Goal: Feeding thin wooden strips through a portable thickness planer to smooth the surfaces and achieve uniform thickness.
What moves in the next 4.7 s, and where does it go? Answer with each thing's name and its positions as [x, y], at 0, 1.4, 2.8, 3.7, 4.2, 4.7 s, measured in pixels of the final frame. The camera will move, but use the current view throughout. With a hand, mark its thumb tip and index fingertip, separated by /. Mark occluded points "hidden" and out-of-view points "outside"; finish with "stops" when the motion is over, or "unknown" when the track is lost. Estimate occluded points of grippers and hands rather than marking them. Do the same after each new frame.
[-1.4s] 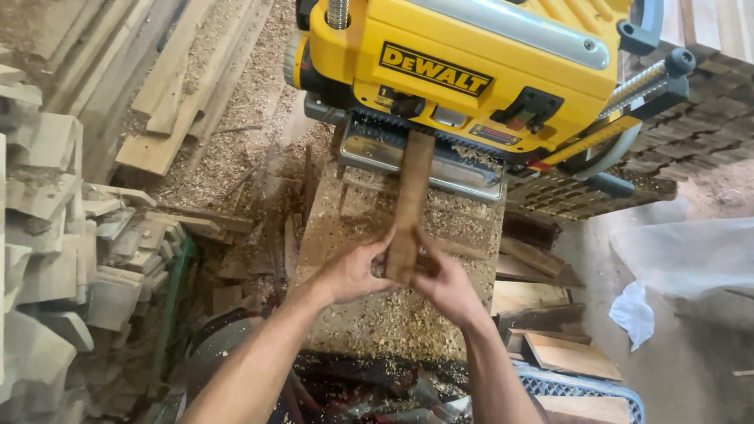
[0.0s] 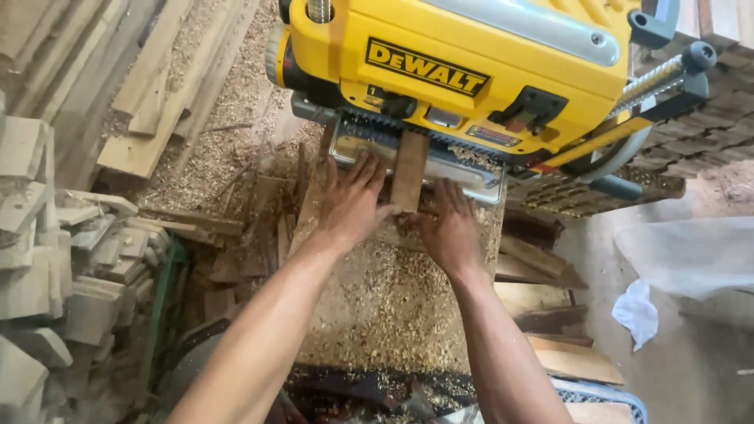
tan wooden strip: [410, 171] [418, 144] hidden hidden hidden hidden
left hand: [396, 207]/[385, 164] [414, 151]/[385, 131] [408, 204]/[400, 152] [398, 235]/[398, 174] [513, 354]/[534, 321] outside
right hand: [409, 219]/[435, 181] [415, 181]/[436, 177] [420, 202]/[417, 160] [428, 203]/[425, 171] [564, 403]/[579, 377] outside

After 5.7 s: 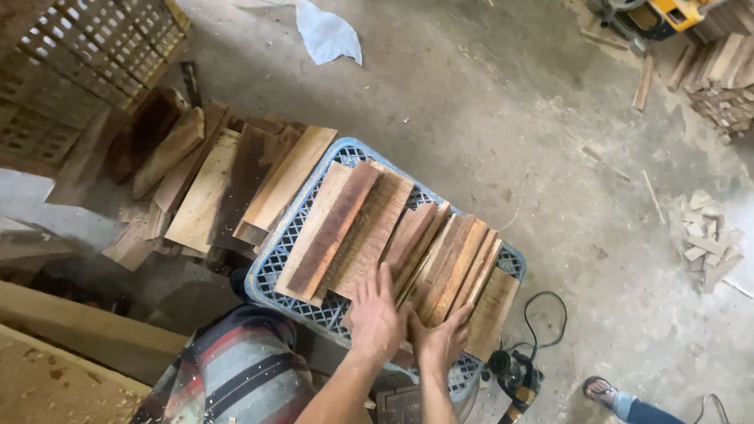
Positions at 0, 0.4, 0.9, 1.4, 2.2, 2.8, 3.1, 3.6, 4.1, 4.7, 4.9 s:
reddish-brown wooden strip: [474, 280] [457, 283] [442, 303] [454, 300] [462, 295] [450, 282] [337, 252] outside outside outside [26, 422]
pale red-streaked wooden strip: [463, 277] [450, 275] [425, 290] [432, 296] [456, 300] [443, 303] [297, 323] outside outside outside outside
brown wooden strip: [451, 271] [439, 265] [413, 274] [413, 278] [438, 286] [426, 275] [300, 252] outside outside outside outside
brown wooden strip: [439, 266] [428, 259] [404, 267] [402, 266] [427, 281] [414, 276] [269, 276] outside outside outside outside
left hand: [413, 298]/[383, 262] [425, 307]/[394, 295] [422, 301]/[374, 296] [417, 293]/[407, 309] [445, 321]/[438, 325] [431, 331]/[408, 321] [296, 364]/[295, 319] outside outside outside outside
right hand: [409, 307]/[475, 306] [428, 314]/[456, 308] [433, 347]/[433, 321] [459, 344]/[438, 310] [449, 332]/[463, 305] [434, 344]/[450, 304] [302, 375]/[310, 297] outside outside outside outside

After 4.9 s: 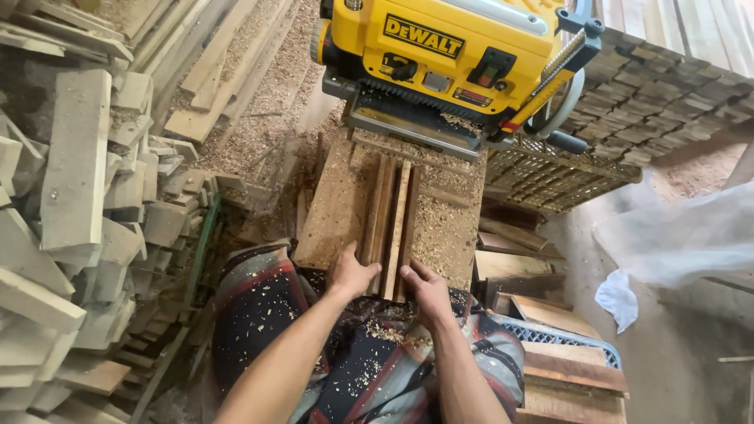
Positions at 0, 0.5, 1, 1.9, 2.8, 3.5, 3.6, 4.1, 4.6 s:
reddish-brown wooden strip: [409, 233] [424, 237] [433, 196] [414, 153] [409, 146] [411, 128] [411, 124] [414, 121] [416, 113]
pale red-streaked wooden strip: [398, 232] [393, 216] stops
brown wooden strip: [383, 227] [371, 218] [370, 218] [371, 227] [379, 277] stops
brown wooden strip: [373, 225] [357, 217] [354, 218] [367, 253] stops
left hand: [379, 271]/[359, 246] [401, 270]/[381, 234] [400, 269]/[398, 251] [402, 192]/[354, 168] [386, 214]/[399, 185] [384, 171]/[400, 152] [390, 164]/[401, 148] [395, 137]/[398, 118] [405, 122]/[391, 116]
right hand: [399, 268]/[408, 256] [429, 265]/[440, 252] [431, 248]/[443, 225] [410, 215]/[423, 189] [388, 207]/[399, 184] [401, 174]/[406, 155] [403, 168]/[406, 150] [414, 150]/[432, 130] [411, 139]/[441, 135]

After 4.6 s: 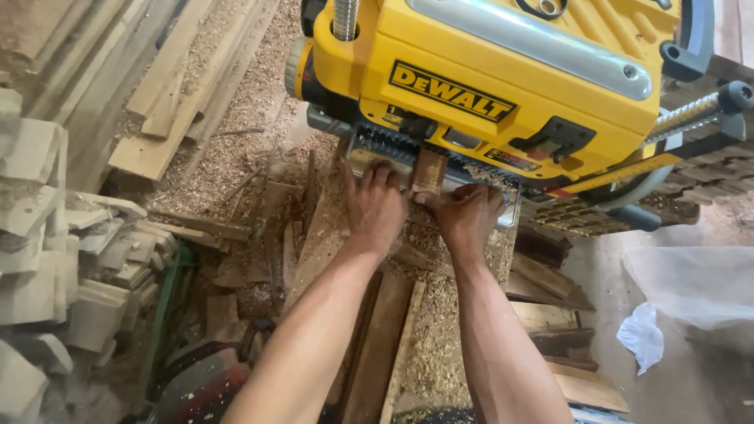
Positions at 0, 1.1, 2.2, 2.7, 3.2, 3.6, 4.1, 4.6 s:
pale red-streaked wooden strip: [403, 351] [403, 351] [403, 351] [403, 351] [403, 351] [400, 375] [428, 380] [416, 301]
left hand: [414, 190]/[395, 177] [417, 220]/[399, 176] [408, 245]/[393, 185] [410, 247]/[393, 186] [400, 245]/[393, 188] [395, 329]/[384, 283] [390, 401]/[356, 352] [401, 394]/[388, 346]
right hand: [420, 202]/[460, 197] [431, 207]/[451, 201] [432, 251]/[447, 201] [432, 252]/[448, 203] [422, 278]/[442, 243] [401, 395]/[405, 374] outside/[436, 391] [421, 347]/[425, 307]

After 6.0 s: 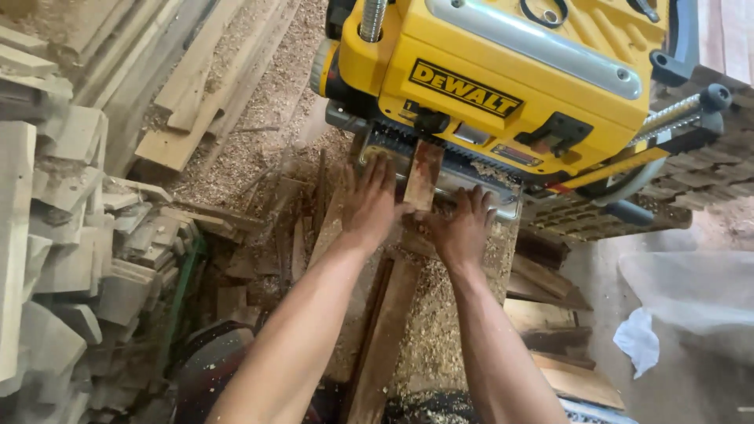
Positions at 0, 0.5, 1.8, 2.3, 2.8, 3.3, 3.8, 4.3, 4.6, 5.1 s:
brown wooden strip: [386, 338] [386, 338] [386, 338] [386, 338] [386, 338] [386, 338] [393, 304] [399, 333] [396, 334] [415, 316]
left hand: [413, 207]/[392, 163] [420, 193]/[385, 155] [411, 227]/[389, 168] [408, 228]/[389, 169] [404, 228]/[389, 169] [403, 263]/[389, 225] [399, 358]/[379, 325] [399, 364]/[405, 354] [390, 380]/[397, 351] [427, 383]/[434, 370]
right hand: [420, 217]/[456, 189] [422, 198]/[449, 199] [434, 211]/[454, 189] [431, 212]/[455, 189] [431, 210]/[455, 187] [433, 270]/[444, 246] [403, 384]/[402, 350] [425, 414]/[413, 384] outside/[414, 381] outside/[409, 374]

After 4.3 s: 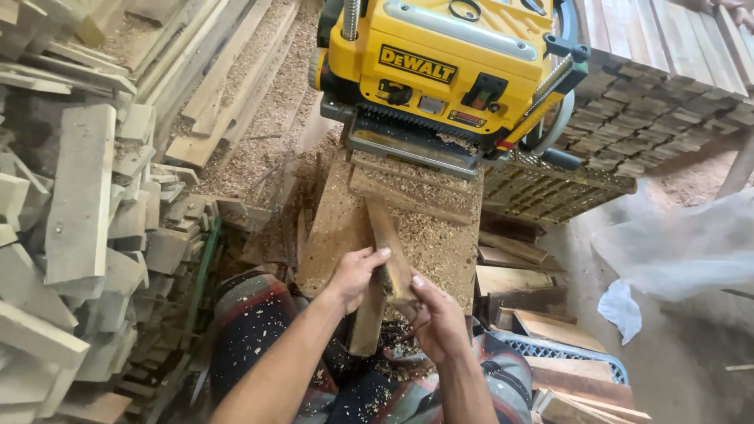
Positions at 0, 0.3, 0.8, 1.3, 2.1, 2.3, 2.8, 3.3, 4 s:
brown wooden strip: [390, 250] [387, 246] [401, 230] [394, 232] [390, 198] [392, 194] [397, 176] [398, 160] [403, 147]
left hand: [389, 253]/[395, 255] [383, 259]/[388, 251] [408, 249]/[417, 262] [395, 259]/[380, 239] [373, 261]/[378, 221] [377, 258]/[385, 220] [382, 233]/[390, 204] [382, 194]/[391, 169] [390, 164]/[382, 131]
right hand: [411, 284]/[402, 274] [406, 287]/[402, 268] [380, 286]/[397, 254] [401, 292]/[404, 271] [381, 266]/[407, 225] [379, 261]/[391, 229] [383, 231]/[393, 209] [384, 198]/[392, 180] [398, 164]/[422, 149]

